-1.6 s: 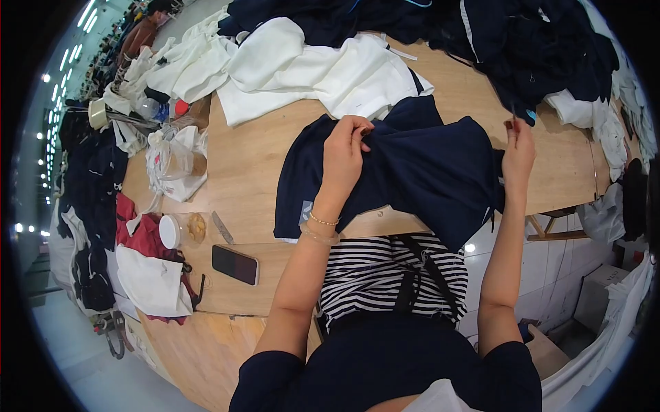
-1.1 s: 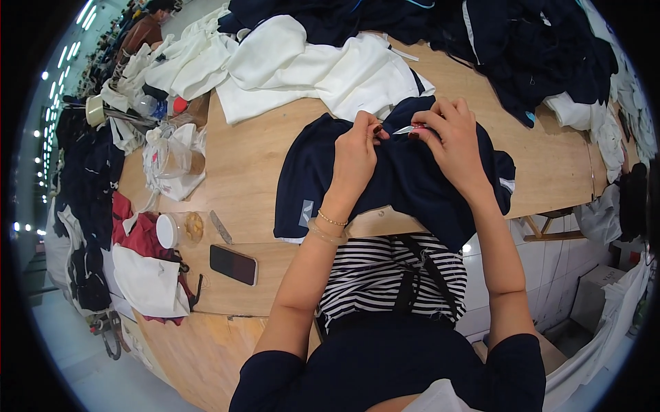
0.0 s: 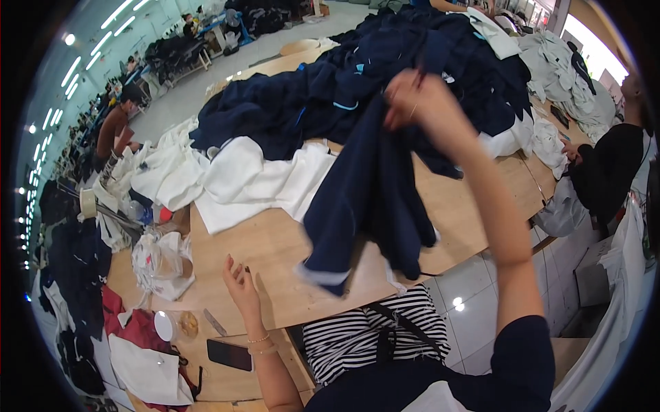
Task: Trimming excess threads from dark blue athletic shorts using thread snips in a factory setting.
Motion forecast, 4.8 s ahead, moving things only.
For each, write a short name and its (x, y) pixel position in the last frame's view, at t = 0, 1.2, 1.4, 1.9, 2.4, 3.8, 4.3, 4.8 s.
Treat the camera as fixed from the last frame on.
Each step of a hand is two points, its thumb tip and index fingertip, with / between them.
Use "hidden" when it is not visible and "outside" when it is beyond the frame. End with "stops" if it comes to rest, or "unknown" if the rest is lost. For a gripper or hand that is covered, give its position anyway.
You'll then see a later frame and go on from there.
navy shorts with blue stripes: hidden hidden hidden (255, 108) (253, 114) (350, 251) (350, 237) (332, 192)
red-handled thread snips: hidden hidden hidden hidden hidden (435, 173) (498, 94) (444, 67)
left hand: (245, 271)/(229, 255) (279, 147)/(275, 134) (281, 130)/(279, 117) (204, 71)/(194, 51) (265, 127)/(264, 116) (342, 176)/(338, 182) (215, 151)/(267, 182) (232, 175)/(205, 164)
right hand: (399, 92)/(397, 97) (384, 272)/(371, 259) (380, 290)/(359, 277) (391, 271)/(380, 264) (391, 251)/(385, 246) (390, 174)/(371, 162) (472, 109)/(472, 124) (450, 69)/(448, 68)

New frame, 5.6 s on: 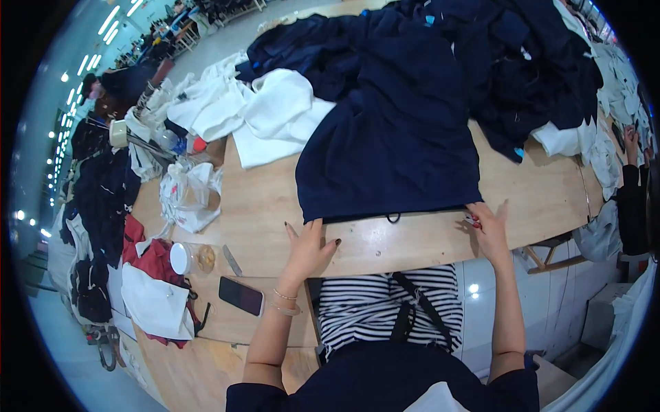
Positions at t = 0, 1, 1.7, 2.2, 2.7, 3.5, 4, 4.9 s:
navy shorts with blue stripes: (392, 139) (392, 161) (395, 168) (395, 168) (395, 168) (387, 169) (389, 167) (389, 172)
red-handled thread snips: (473, 220) (470, 198) (482, 202) (484, 212) (429, 220) (412, 224) (406, 223) (490, 223)
left hand: (334, 238)/(320, 218) (416, 212)/(406, 212) (403, 245)/(399, 237) (398, 251)/(401, 260) (382, 244)/(388, 245) (395, 246)/(398, 249) (396, 250)/(400, 250) (388, 279)/(387, 274)
right hand: (475, 223)/(470, 205) (468, 205)/(466, 202) (476, 207)/(474, 206) (478, 218)/(477, 214) (437, 225)/(436, 208) (424, 229)/(418, 213) (416, 227)/(415, 213) (473, 225)/(482, 208)

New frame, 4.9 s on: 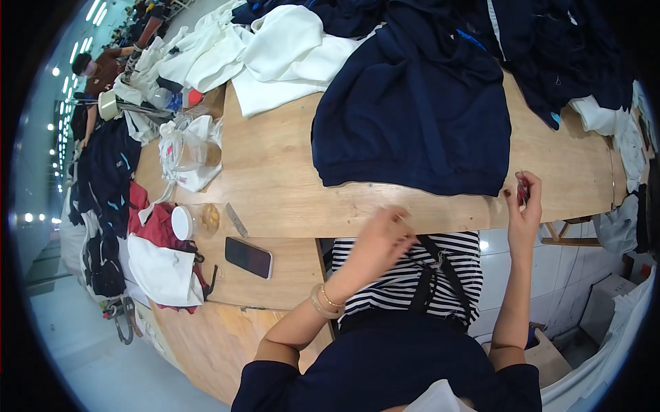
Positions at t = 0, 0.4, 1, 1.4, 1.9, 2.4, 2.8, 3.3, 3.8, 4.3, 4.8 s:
navy shorts with blue stripes: (412, 118) (412, 100) (417, 93) (418, 126) (417, 133) (417, 139) (415, 136) (414, 136) (415, 134) (422, 134) (429, 133)
red-handled thread snips: (523, 192) (492, 170) (524, 144) (553, 155) (508, 166) (509, 173) (451, 166) (416, 174) (416, 173) (544, 172) (506, 188)
left hand: (408, 242)/(407, 236) (317, 161)/(312, 149) (329, 146)/(328, 137) (270, 165)/(281, 156) (317, 171)/(318, 169) (403, 182)/(404, 172) (394, 176)/(396, 171) (393, 176)/(395, 171) (394, 175)/(395, 170) (336, 195)/(342, 195) (364, 183)/(370, 143)
right hand: (505, 190)/(516, 173) (492, 174)/(496, 160) (518, 144)/(518, 138) (542, 151)/(538, 148) (496, 164)/(492, 166) (504, 168)/(503, 165) (452, 172)/(466, 168) (421, 177)/(428, 169) (419, 178)/(427, 170) (528, 172)/(527, 173) (494, 188)/(491, 187)

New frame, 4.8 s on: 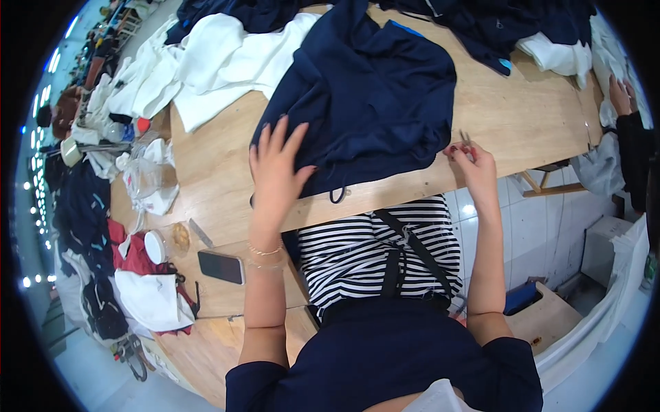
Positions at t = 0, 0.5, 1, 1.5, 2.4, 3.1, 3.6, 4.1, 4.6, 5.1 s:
navy shorts with blue stripes: (359, 103) (344, 113) (350, 104) (346, 114) (360, 117) (388, 104) (383, 122) (385, 117) (390, 108) (403, 102)
red-handled thread snips: (466, 145) (437, 126) (502, 116) (511, 111) (468, 160) (518, 131) (500, 161) (440, 186) (490, 149) (518, 145)
left hand: (310, 170)/(305, 128) (249, 184)/(248, 171) (207, 168)/(225, 154) (211, 168)/(227, 160) (317, 215)/(310, 186) (371, 227)/(370, 200) (311, 187)/(302, 177) (318, 162)/(327, 163) (314, 161)/(326, 163) (310, 142)/(312, 143)
right hand: (452, 148)/(450, 148) (430, 136)/(431, 134) (493, 113)/(482, 105) (500, 113)/(489, 100) (456, 186)/(453, 171) (501, 136)/(496, 134) (483, 166)/(477, 165) (406, 182)/(408, 180) (457, 149)/(449, 131) (490, 143)/(480, 126)

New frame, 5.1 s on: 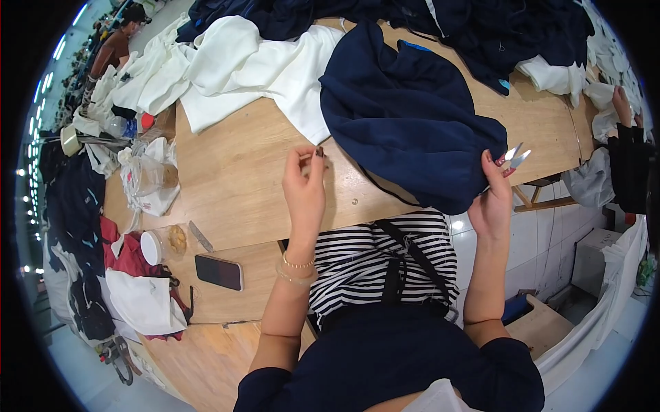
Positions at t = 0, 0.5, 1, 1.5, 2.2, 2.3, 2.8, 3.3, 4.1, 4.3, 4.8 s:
navy shorts with blue stripes: (410, 118) (434, 122) (440, 123) (406, 123) (368, 151) (370, 150) (365, 150) (366, 146) (377, 151) (371, 150) (348, 142)
red-handled thread snips: (514, 160) (549, 168) (547, 173) (570, 164) (490, 140) (423, 154) (517, 108) (492, 76) (495, 164) (486, 152) (483, 144)
left hand: (321, 151)/(322, 152) (332, 87)/(318, 70) (351, 60)/(341, 57) (204, 81)/(211, 89) (263, 170)/(256, 168) (261, 175)/(252, 173) (229, 179)/(229, 181) (235, 173)/(230, 174) (407, 195)/(411, 171) (398, 192)/(419, 168) (147, 145)/(143, 136)
right hand: (488, 158)/(479, 142) (532, 159)/(519, 145) (541, 162)/(525, 151) (557, 162)/(548, 147) (491, 132)/(482, 124) (421, 153)/(417, 142) (494, 110)/(494, 108) (484, 84)/(480, 75) (484, 175)/(481, 172) (475, 165)/(470, 157) (476, 154)/(465, 139)

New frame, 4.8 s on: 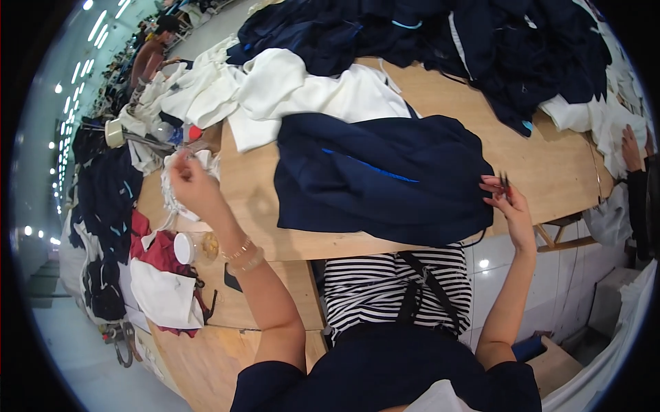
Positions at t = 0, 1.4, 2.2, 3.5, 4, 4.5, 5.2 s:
navy shorts with blue stripes: (382, 177) (397, 168) (398, 191) (385, 191) (346, 134) hidden hidden
red-handled thread snips: (504, 186) (532, 126) (532, 173) (500, 160) (526, 151) stops
left hand: (197, 157)/(194, 147) (252, 157)/(237, 141) (307, 245)/(320, 245) (306, 213)/(282, 197) (206, 182)/(219, 144) (330, 120)/(313, 94) (329, 126)/(313, 106)
right hand: (497, 196)/(489, 181) (521, 126)/(522, 128) (524, 171)/(519, 167) (489, 167)/(494, 142) (339, 65)/(333, 37) unknown

